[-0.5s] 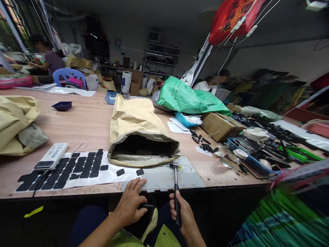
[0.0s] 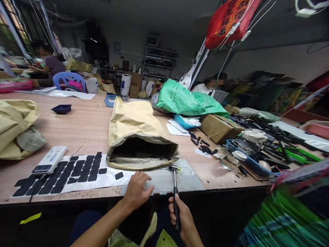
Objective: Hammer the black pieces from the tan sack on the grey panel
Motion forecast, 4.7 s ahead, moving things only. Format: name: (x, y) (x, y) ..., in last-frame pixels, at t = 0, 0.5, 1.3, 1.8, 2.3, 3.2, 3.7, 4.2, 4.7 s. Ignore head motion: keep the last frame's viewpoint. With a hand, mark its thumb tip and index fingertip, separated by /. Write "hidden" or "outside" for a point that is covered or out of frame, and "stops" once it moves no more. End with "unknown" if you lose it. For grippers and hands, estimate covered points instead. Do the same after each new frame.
small hammer with black grip: (176, 193) (176, 194) (176, 194) (175, 193) (173, 192) (169, 190) (175, 193) stops
oblong black plastic piece: hidden hidden hidden (151, 173) (150, 172) (151, 172) (152, 192) hidden hidden
left hand: (151, 185)/(151, 182) (158, 152)/(154, 154) (154, 156)/(152, 155) (153, 176)/(152, 173) (151, 175)/(152, 172) (151, 175)/(152, 172) (152, 195)/(153, 191) (143, 219)/(144, 215) (158, 158)/(157, 155)

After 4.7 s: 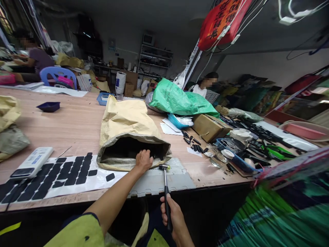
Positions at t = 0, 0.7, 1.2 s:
left hand: (152, 157)/(150, 154) (146, 175)/(146, 172) (145, 173)/(145, 171)

